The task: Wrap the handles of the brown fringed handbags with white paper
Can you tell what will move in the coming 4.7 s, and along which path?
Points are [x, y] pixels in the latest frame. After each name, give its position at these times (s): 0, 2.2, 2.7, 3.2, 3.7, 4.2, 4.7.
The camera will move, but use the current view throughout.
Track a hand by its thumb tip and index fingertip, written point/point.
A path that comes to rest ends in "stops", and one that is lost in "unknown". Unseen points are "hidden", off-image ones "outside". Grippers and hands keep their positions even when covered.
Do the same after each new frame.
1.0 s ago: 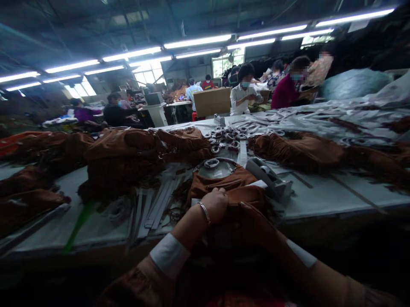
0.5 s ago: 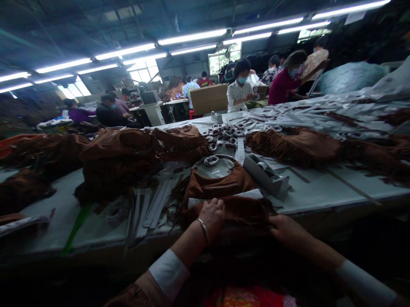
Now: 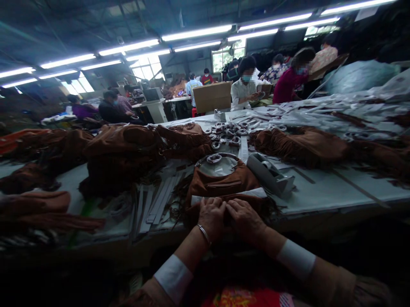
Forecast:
left hand: [232, 218]/[228, 205] [223, 217]/[225, 211] [223, 219]/[226, 211] [225, 221]/[229, 209] [226, 223]/[232, 213] [225, 224]/[231, 215] [225, 227]/[233, 213]
right hand: [230, 217]/[224, 206] [220, 172]/[223, 174] unknown

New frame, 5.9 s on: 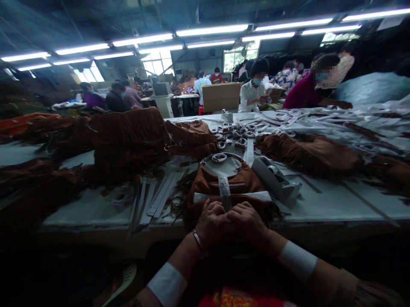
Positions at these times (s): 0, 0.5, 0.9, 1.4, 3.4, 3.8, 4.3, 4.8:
left hand: [230, 226]/[232, 221] [226, 218]/[230, 213] [227, 222]/[231, 219] [228, 221]/[233, 217] [223, 220]/[228, 219] [229, 223]/[229, 218] [225, 221]/[231, 217] [220, 179]/[219, 180]
right hand: [229, 221]/[229, 221] [230, 209]/[231, 213] [238, 206]/[237, 206] [267, 198]/[266, 200] [222, 192]/[223, 188] [229, 206]/[226, 187] [264, 180]/[262, 178] [229, 201]/[225, 195]

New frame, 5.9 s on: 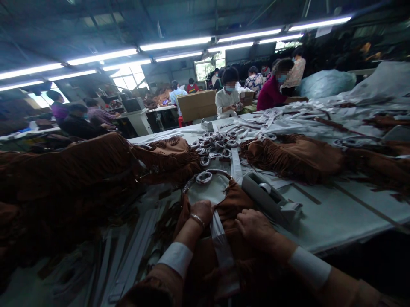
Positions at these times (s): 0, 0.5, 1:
left hand: [215, 205]/[209, 208] [221, 222]/[218, 209] [201, 221]/[199, 207]
right hand: [237, 220]/[240, 225] [238, 221]/[241, 225] [240, 225]/[238, 210]

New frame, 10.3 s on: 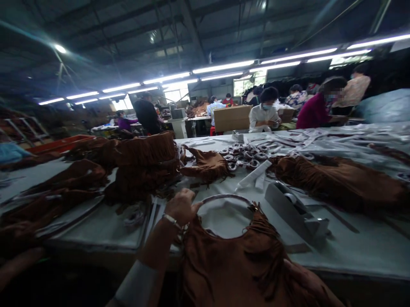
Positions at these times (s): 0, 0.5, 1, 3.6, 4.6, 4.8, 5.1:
brown fringed handbag with ring handle: [234, 269] [231, 268] [228, 267] [235, 218] [238, 252] [237, 251] [229, 251]
coiled strap wrapped in white paper: hidden hidden hidden hidden [218, 190] [218, 182] [216, 179]
left hand: [200, 206]/[196, 201] [195, 214]/[198, 210] [190, 218]/[196, 207] [217, 200]/[214, 204] [216, 190]/[211, 192] [215, 181]/[210, 182] [219, 176]/[213, 176]

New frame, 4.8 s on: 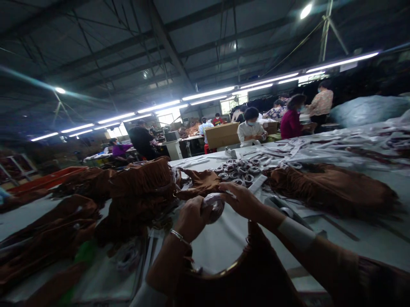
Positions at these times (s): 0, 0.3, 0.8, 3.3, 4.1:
brown fringed handbag with ring handle: [240, 284] [231, 286] [230, 290] hidden hidden
right hand: [222, 195]/[218, 188] [216, 194]/[210, 190] [217, 202]/[210, 196] [329, 221]/[334, 219] [323, 216]/[327, 217]

